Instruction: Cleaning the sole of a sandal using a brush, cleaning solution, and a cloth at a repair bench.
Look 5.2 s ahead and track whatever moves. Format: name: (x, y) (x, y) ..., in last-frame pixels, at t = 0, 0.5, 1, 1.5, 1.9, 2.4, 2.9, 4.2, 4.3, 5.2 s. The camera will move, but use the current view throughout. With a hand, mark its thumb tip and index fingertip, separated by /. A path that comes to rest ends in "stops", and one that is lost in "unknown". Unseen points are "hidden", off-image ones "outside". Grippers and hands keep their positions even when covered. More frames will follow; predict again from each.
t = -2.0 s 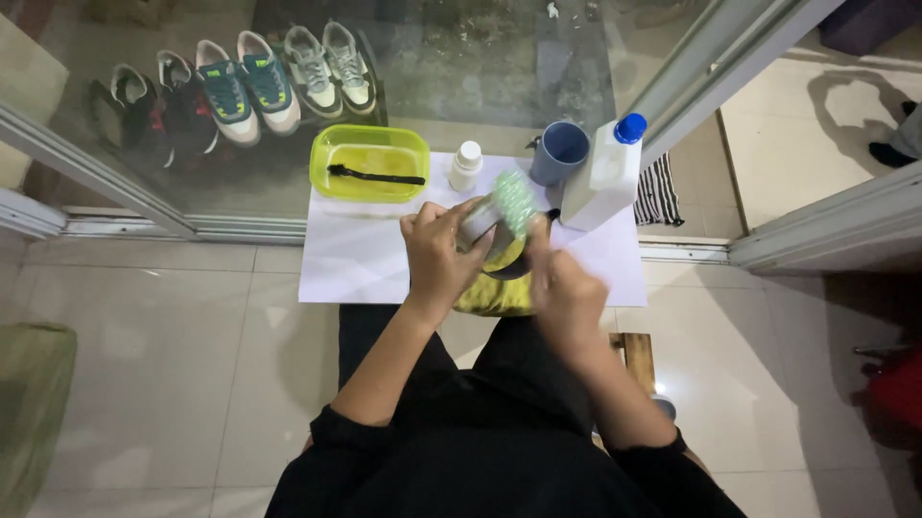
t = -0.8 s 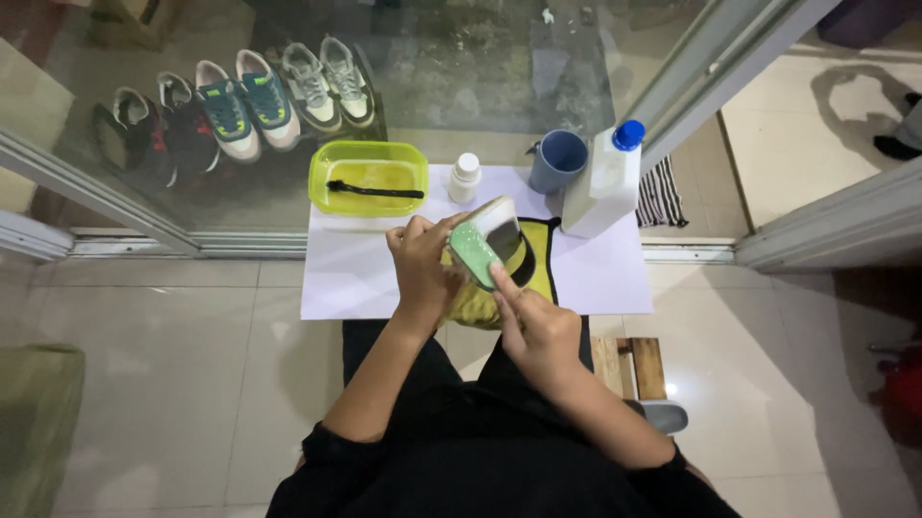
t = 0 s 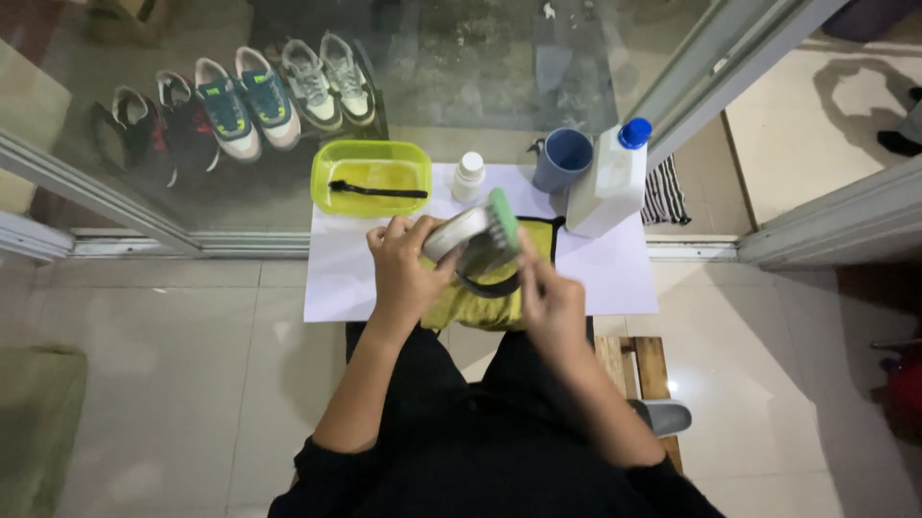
black and grey HOKA slide sandal with white sole: (475, 242) (465, 249) (465, 251) (472, 248) (473, 249) (484, 244) (475, 245) (495, 257) (486, 267) (496, 286)
green scrub brush: (503, 222) (486, 233) (491, 234) (496, 244) (498, 234) (453, 268) (507, 232) (483, 283) (514, 261) (470, 301)
left hand: (462, 256)/(446, 231) (445, 252)/(436, 233) (444, 262)/(436, 237) (455, 250)/(440, 241) (453, 260)/(443, 242) (464, 258)/(458, 222) (454, 267)/(442, 236) (469, 284)/(458, 248) (457, 289)/(448, 252) (454, 316)/(450, 293)
right hand: (521, 266)/(514, 243) (502, 273)/(500, 242) (501, 280)/(497, 243) (511, 288)/(509, 254) (515, 279)/(514, 246) (477, 306)/(469, 288) (519, 272)/(517, 240) (497, 319)/(492, 290) (521, 301)/(521, 267) (489, 346)/(480, 312)

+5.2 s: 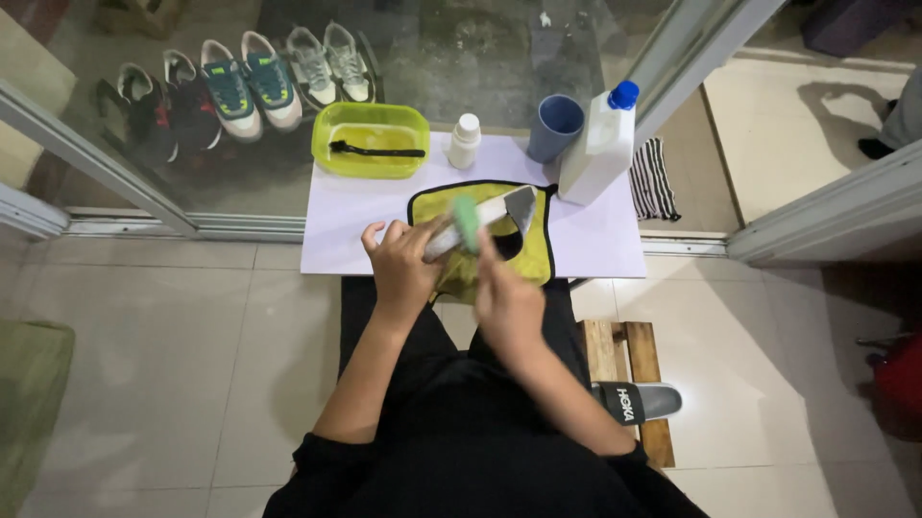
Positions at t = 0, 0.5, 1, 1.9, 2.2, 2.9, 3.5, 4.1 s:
black and grey HOKA slide sandal with white sole: (490, 216) (478, 231) (490, 219) (493, 211) (495, 211) (491, 201) (485, 209) (488, 209)
green scrub brush: (465, 223) (502, 212) (476, 236) (490, 214) (489, 215) (460, 225) (492, 208) (415, 249)
left hand: (449, 248)/(446, 220) (434, 251)/(445, 227) (444, 247)/(442, 223) (443, 249)/(440, 224) (438, 252)/(438, 228) (446, 238)/(434, 224) (437, 251)/(421, 238) (425, 248)/(415, 240)
right hand: (482, 270)/(474, 232) (508, 250)/(504, 223) (484, 288)/(481, 250) (496, 264)/(491, 226) (494, 263)/(492, 225) (473, 266)/(466, 238) (500, 240)/(497, 214) (437, 281)/(427, 258)

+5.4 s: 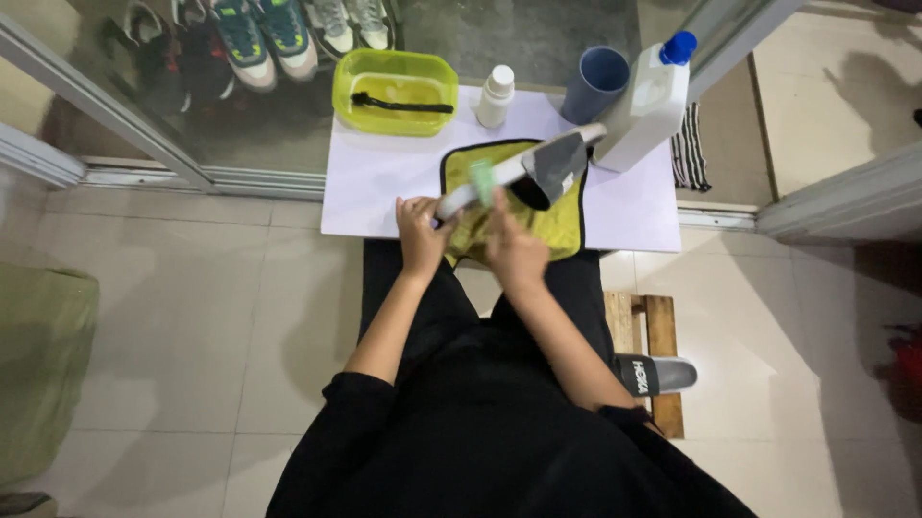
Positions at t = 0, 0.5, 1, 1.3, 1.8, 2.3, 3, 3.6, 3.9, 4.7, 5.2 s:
green scrub brush: (483, 181) (525, 164) (494, 172) (487, 189) (457, 213) (448, 224) (462, 230) (453, 220) (472, 195) (473, 192) (534, 164)
left hand: (459, 222)/(446, 204) (460, 219)/(446, 204) (458, 217)/(446, 200) (458, 222)/(447, 201) (457, 225)/(444, 198) (414, 196)/(446, 192) (455, 208)/(447, 196) (452, 221)/(447, 194) stops
right hand: (495, 226)/(494, 190) (528, 201)/(533, 168) (499, 216)/(502, 197) (499, 228)/(492, 200) (482, 249)/(468, 227) (474, 251)/(461, 235) (491, 250)/(471, 235) (474, 241)/(466, 219) (495, 225)/(487, 201) (489, 232)/(480, 202) (541, 212)/(540, 191)

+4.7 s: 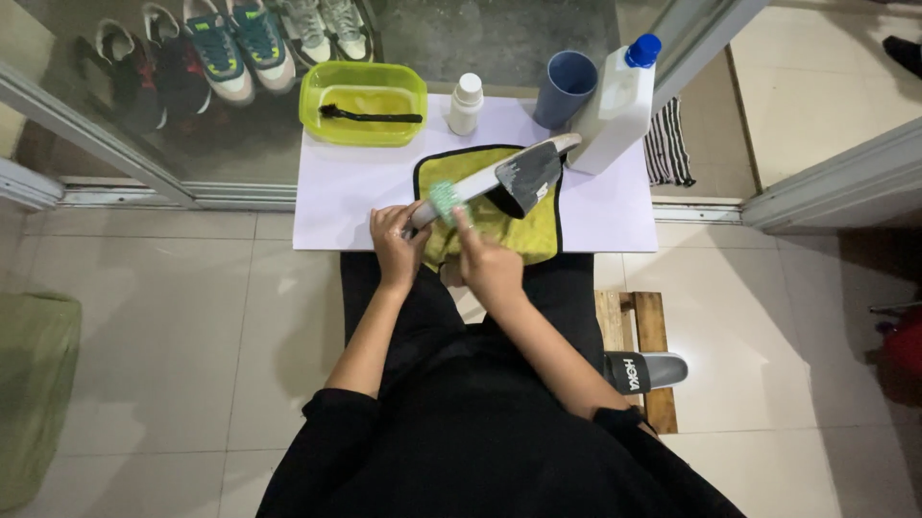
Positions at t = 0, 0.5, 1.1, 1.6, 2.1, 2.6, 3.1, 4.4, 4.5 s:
black and grey HOKA slide sandal with white sole: (497, 178) (493, 175) (494, 174) (497, 176) (491, 177) (494, 176) (493, 177) (505, 171) (515, 169)
green scrub brush: (445, 201) (506, 171) (433, 201) (449, 195) (518, 164) (428, 203) (432, 206) (451, 199) (490, 185)
left hand: (433, 228)/(421, 204) (432, 225)/(419, 205) (429, 224)/(415, 205) (428, 230)/(416, 207) (431, 228)/(418, 205) (434, 227)/(417, 209) (432, 229)/(416, 209) (475, 199)/(456, 184) (478, 205)/(467, 179)
right hand: (464, 241)/(452, 212) (515, 218)/(514, 198) (455, 244)/(447, 219) (469, 246)/(467, 228) (521, 207)/(520, 174) (449, 250)/(445, 229) (459, 253)/(457, 230) (474, 240)/(464, 214) (507, 225)/(504, 206)

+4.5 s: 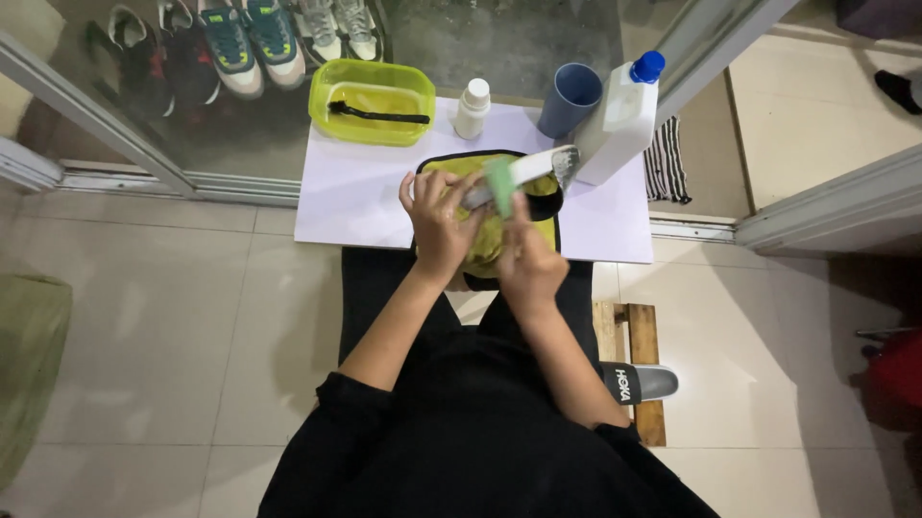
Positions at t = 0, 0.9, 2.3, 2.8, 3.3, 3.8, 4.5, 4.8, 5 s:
black and grey HOKA slide sandal with white sole: (524, 173) (505, 179) (491, 188) (473, 174) (482, 186) (496, 177) (494, 172) (486, 159) (489, 163)
green scrub brush: (500, 186) (482, 193) (509, 179) (449, 209) (458, 243) (531, 217) (533, 215) (539, 208) (467, 228)
left hand: (486, 206)/(477, 180) (444, 222)/(435, 201) (434, 233)/(423, 212) (432, 221)/(429, 234) (449, 214)/(451, 232) (491, 246)/(474, 222) (492, 241)/(461, 209) (471, 228)/(452, 214) (461, 235)/(451, 219)
right hand: (515, 226)/(512, 207) (497, 231)/(491, 206) (510, 219)/(509, 196) (469, 249)/(461, 226) (485, 271)/(473, 251) (535, 247)/(540, 223) (538, 246)/(536, 229) (547, 247)/(544, 226) (495, 259)/(481, 238)

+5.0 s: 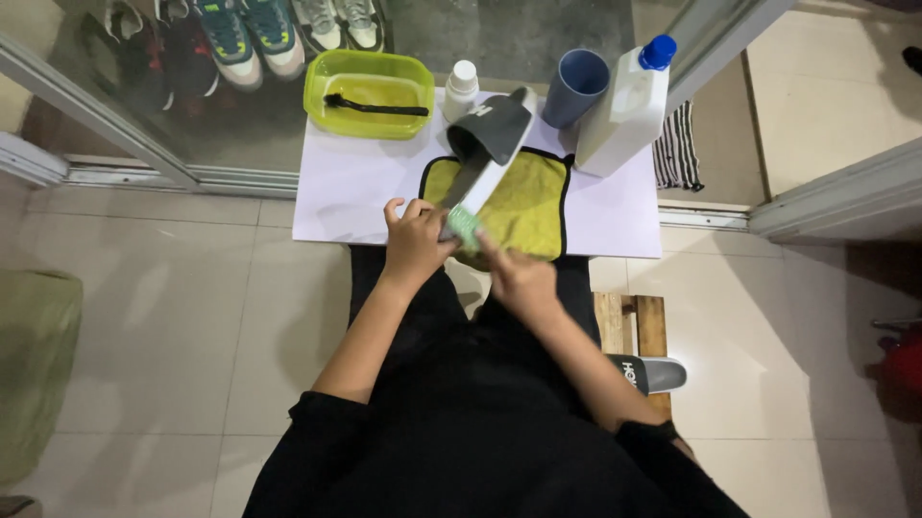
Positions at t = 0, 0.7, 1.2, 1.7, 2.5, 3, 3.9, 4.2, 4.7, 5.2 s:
black and grey HOKA slide sandal with white sole: (486, 158) (493, 165) (493, 171) (518, 162) (524, 189) (527, 188) (509, 189) (503, 181) stops
green scrub brush: (462, 227) (465, 227) (521, 181) (565, 189) (560, 192) (565, 195) (483, 222) (459, 233) (517, 192) (446, 231)
yellow cloth with black trim: (503, 206) (503, 206) (503, 206) (503, 206) (468, 214) (468, 196) (470, 204) stops
left hand: (458, 233)/(448, 217) (447, 232)/(435, 210) (446, 234)/(429, 212) (468, 230)/(449, 217) (453, 181)/(450, 154) (457, 175)/(455, 162) (442, 239)/(447, 217) (448, 232)/(441, 209) (457, 234)/(441, 212) (448, 232)/(438, 216)
right hand: (492, 259)/(477, 237) (490, 260)/(477, 239) (534, 222)/(532, 194) (569, 216)/(559, 217) (522, 203)/(543, 202) (524, 205)/(559, 207) (504, 246)/(506, 271) (476, 258)/(481, 282) (526, 220)/(520, 247) (470, 251)/(470, 279)

